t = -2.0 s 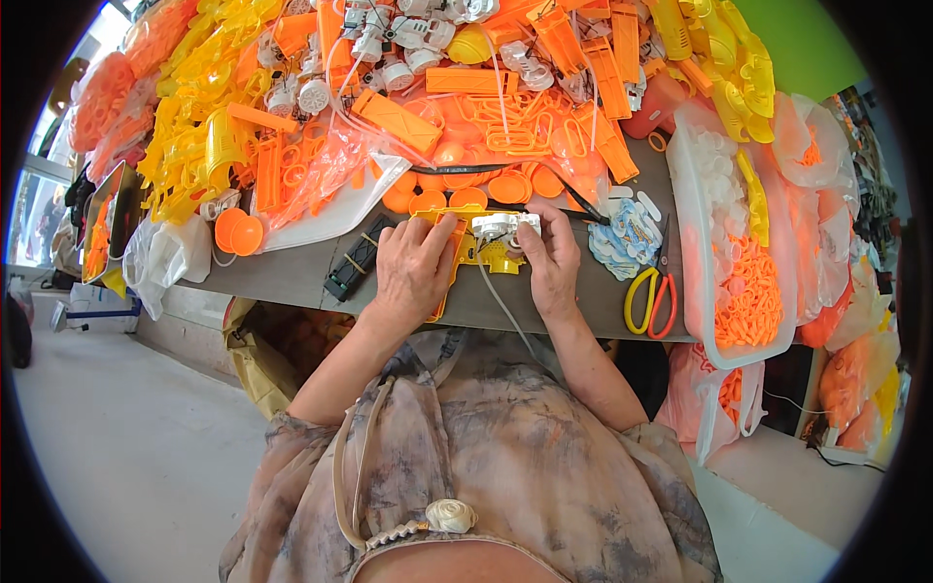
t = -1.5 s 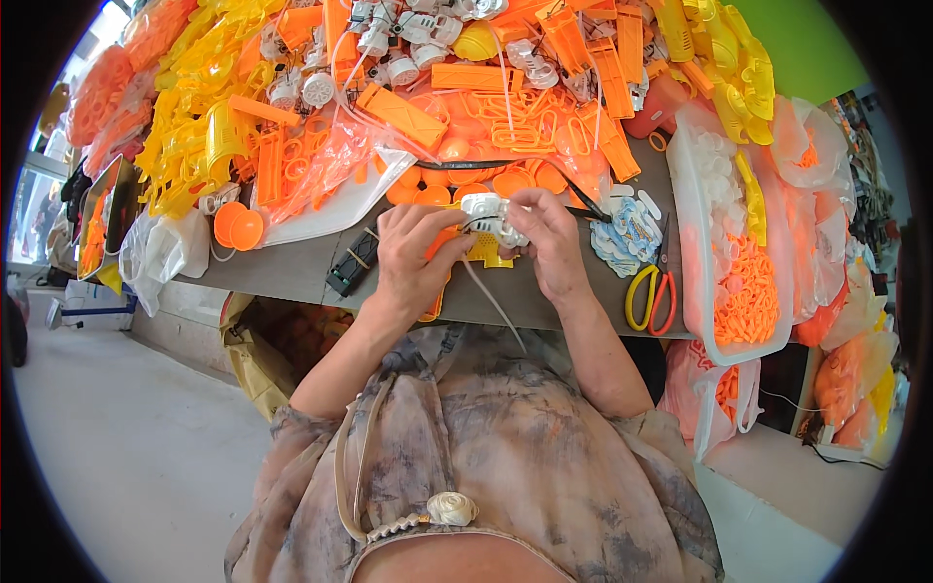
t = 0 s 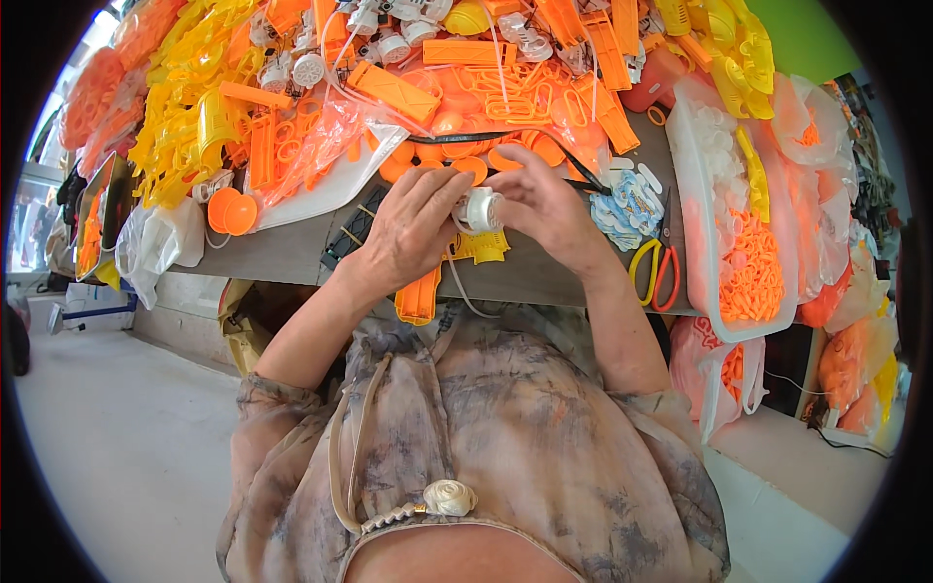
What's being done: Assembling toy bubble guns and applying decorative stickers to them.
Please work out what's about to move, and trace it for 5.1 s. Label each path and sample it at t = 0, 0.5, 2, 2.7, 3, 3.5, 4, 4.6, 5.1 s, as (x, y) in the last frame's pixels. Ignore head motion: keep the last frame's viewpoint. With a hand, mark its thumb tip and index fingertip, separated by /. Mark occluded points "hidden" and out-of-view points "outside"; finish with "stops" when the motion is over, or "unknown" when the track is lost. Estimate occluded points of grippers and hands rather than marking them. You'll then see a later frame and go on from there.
white motor unit with tube: (477, 211) (473, 221) (437, 150) (460, 159) (508, 182) (493, 181) stops
yellow gun shell half with orange battery compartment: (430, 270) (438, 238) (415, 211) (441, 220) (452, 238) (448, 225) (448, 217) (440, 211) (440, 211)
scissors with yellow and red handles: (657, 258) (657, 258) (657, 258) (657, 258) (657, 258) (657, 258) (657, 258) (662, 255) (629, 343)
left hand: (448, 222)/(470, 179) (446, 220)/(467, 181) (421, 184)/(427, 132) (443, 195)/(456, 146) (486, 205)/(498, 172) (442, 237)/(446, 193) (440, 227)/(443, 183) (450, 314)/(455, 293) (494, 315)/(511, 313)
right hand: (488, 228)/(489, 166) (484, 245)/(480, 166) (434, 203)/(474, 124) (451, 214)/(500, 142) (498, 218)/(515, 171) (475, 321)/(483, 302) (511, 328)/(509, 334) (658, 265)/(671, 251) (612, 343)/(640, 307)

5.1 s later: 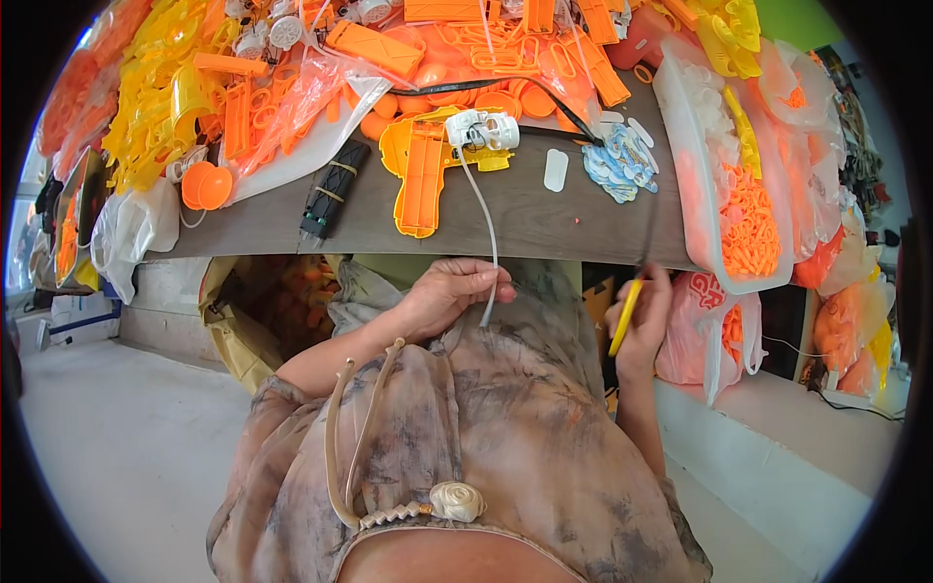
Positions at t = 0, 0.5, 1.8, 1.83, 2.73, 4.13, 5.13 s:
scissors with yellow and red handles: (634, 296) (529, 326) (662, 227) (661, 225) (663, 211) stops
translucent round cap: hidden hidden hidden hidden hidden (528, 158) (502, 174)
left hand: (488, 275)/(506, 273) (479, 282)/(497, 267) (137, 226)/(135, 223) (138, 225)/(137, 222) (482, 242)/(499, 224) (499, 182)/(492, 173) (478, 186)/(479, 172)
right hand: (614, 300)/(640, 261) (513, 342)/(514, 299) (657, 228)/(674, 213) (658, 226)/(675, 211) (493, 248)/(504, 237) (553, 164)/(523, 134) (496, 197)/(504, 151)

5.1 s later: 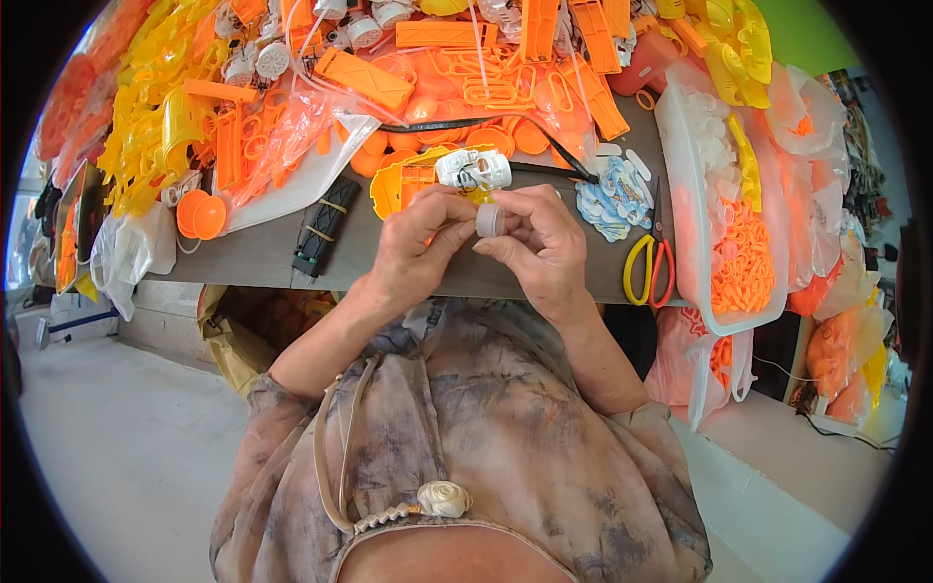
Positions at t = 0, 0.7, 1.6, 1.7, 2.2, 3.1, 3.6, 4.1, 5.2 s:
white motor unit with tube: (474, 169) (474, 169) (474, 169) (474, 169) (474, 169) (474, 169) (474, 169) (474, 169) (453, 181)
yellow gun shell half with orange battery compartment: (413, 187) (413, 187) (413, 187) (413, 187) (413, 187) (414, 237) (412, 237) (423, 220) (428, 221)
translucent round cap: (490, 220) (484, 252) (484, 210) (484, 210) (487, 198) hidden hidden (487, 207) hidden
left hand: (466, 231)/(467, 218) (484, 271)/(493, 234) (482, 229)/(493, 193) (482, 228)/(491, 195) (479, 206)/(495, 190) (477, 199)/(493, 187) (472, 202)/(491, 189) (431, 231)/(428, 183) (445, 240)/(436, 189)
right hand: (484, 242)/(492, 197) (497, 250)/(499, 242) (500, 203)/(498, 203) (501, 204)/(499, 204) (522, 197)/(507, 186) (508, 222)/(491, 195) (508, 216)/(493, 191) (482, 208)/(510, 184) (482, 190)/(478, 181)

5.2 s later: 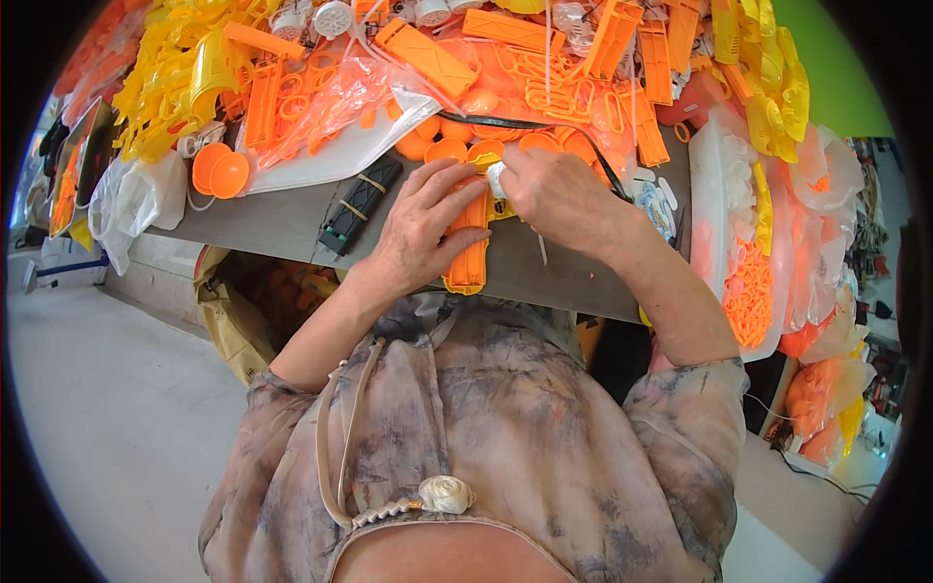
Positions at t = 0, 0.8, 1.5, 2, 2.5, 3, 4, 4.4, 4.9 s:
white motor unit with tube: (499, 179) (530, 176) stops
yellow gun shell half with orange battery compartment: (469, 216) (478, 212) (476, 205) (473, 205) (478, 207) (480, 198) (475, 210) stops
orange ring trigger: hidden hidden hidden hidden hidden (523, 237) (503, 225) stops
black battery pack with rubber band: (360, 204) (360, 204) (360, 204) (360, 204) (360, 204) (360, 204) (360, 204) (360, 204) (382, 179)
left hand: (480, 237)/(483, 185) (470, 249)/(468, 179) (469, 248)/(464, 175) (466, 246)/(462, 175) (477, 248)/(470, 176) (509, 272)/(506, 229) (470, 230)/(479, 200) (466, 229)/(496, 210) (411, 227)/(396, 175)
right hand: (526, 193)/(524, 184) (559, 251)/(562, 237) (759, 263)/(760, 259) (732, 276)/(743, 268) (754, 267)/(755, 263) (528, 241)/(529, 231) (503, 244)/(514, 236) (506, 246)/(517, 235) (506, 262)/(513, 236)

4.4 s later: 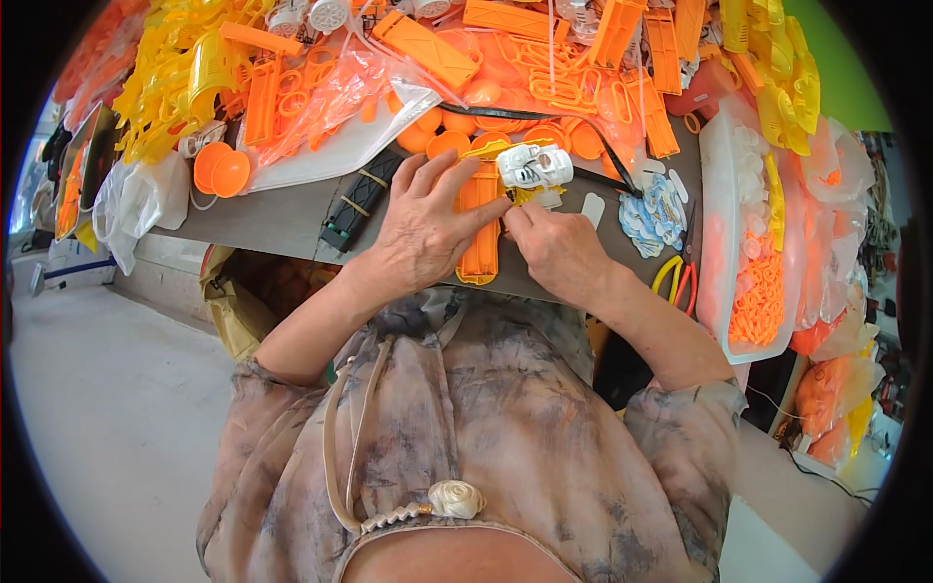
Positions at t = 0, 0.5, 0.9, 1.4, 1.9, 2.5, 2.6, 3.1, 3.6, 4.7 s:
yellow gun shell half with orange battery compartment: (480, 204) (477, 203) (476, 199) (467, 204) (461, 204) (447, 207) (448, 205) (455, 198) (469, 192) (464, 229)
black battery pack with rubber band: (362, 200) (382, 174) (388, 208) (439, 113) (443, 107) (429, 117) (429, 117) (370, 114) (387, 188) hidden
yellow vented gun shell half: (210, 69) (210, 69) (210, 69) (210, 69) (210, 69) (210, 69) (210, 69) (210, 69) (210, 69) (418, 113)
left hand: (470, 223)/(500, 203) (413, 223)/(395, 170) (378, 262)/(360, 188) (461, 126)/(459, 99) (476, 139)/(457, 110) (452, 146)/(437, 105) (450, 144)/(435, 105) (387, 140)/(375, 96) (366, 207)/(361, 176) (335, 179)/(349, 133)
right hand: (512, 240)/(523, 229) (512, 257)/(518, 230) (472, 292)/(475, 236) (469, 289)/(465, 251) (466, 288)/(463, 254) (455, 289)/(459, 255) (455, 287)/(459, 255) (453, 284)/(457, 253) (462, 282)/(472, 238) (462, 250)/(465, 172)

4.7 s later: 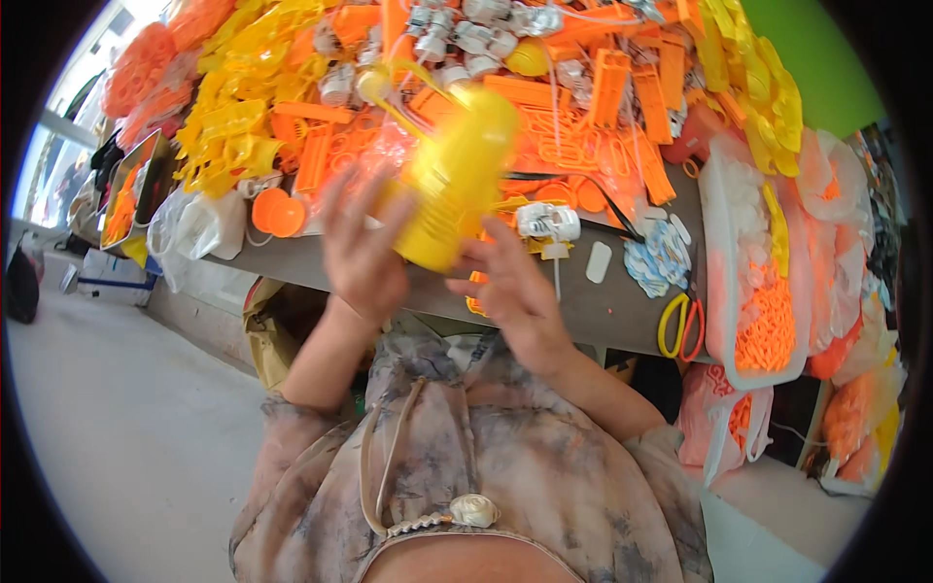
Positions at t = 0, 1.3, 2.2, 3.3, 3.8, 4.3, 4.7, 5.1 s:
white motor unit with tube: (547, 222) hidden hidden (574, 309) (589, 317) (583, 344) (559, 409) (566, 415)
yellow gun shell half with orange battery compartment: (485, 270) (492, 283) (489, 296) (514, 287) (486, 299) (516, 338) (513, 369) (519, 387)
yellow vented gun shell half: (449, 175) (526, 226) (517, 236) (504, 325) (489, 265) (521, 308) (498, 398) (506, 414)
left hand: (383, 225)/(397, 188) (507, 259)/(517, 199) (506, 268)/(509, 209) (483, 344)/(490, 278) (379, 260)/(443, 213) (501, 333)/(511, 254) (482, 405)/(524, 356) (481, 417)/(521, 370)
right hand: (484, 285)/(487, 224) (582, 254)/(578, 244) (547, 254)/(561, 224) (509, 370)/(540, 254) (491, 343)/(567, 251) (498, 362)/(572, 280) (557, 399)/(526, 360) (554, 393)/(529, 377)

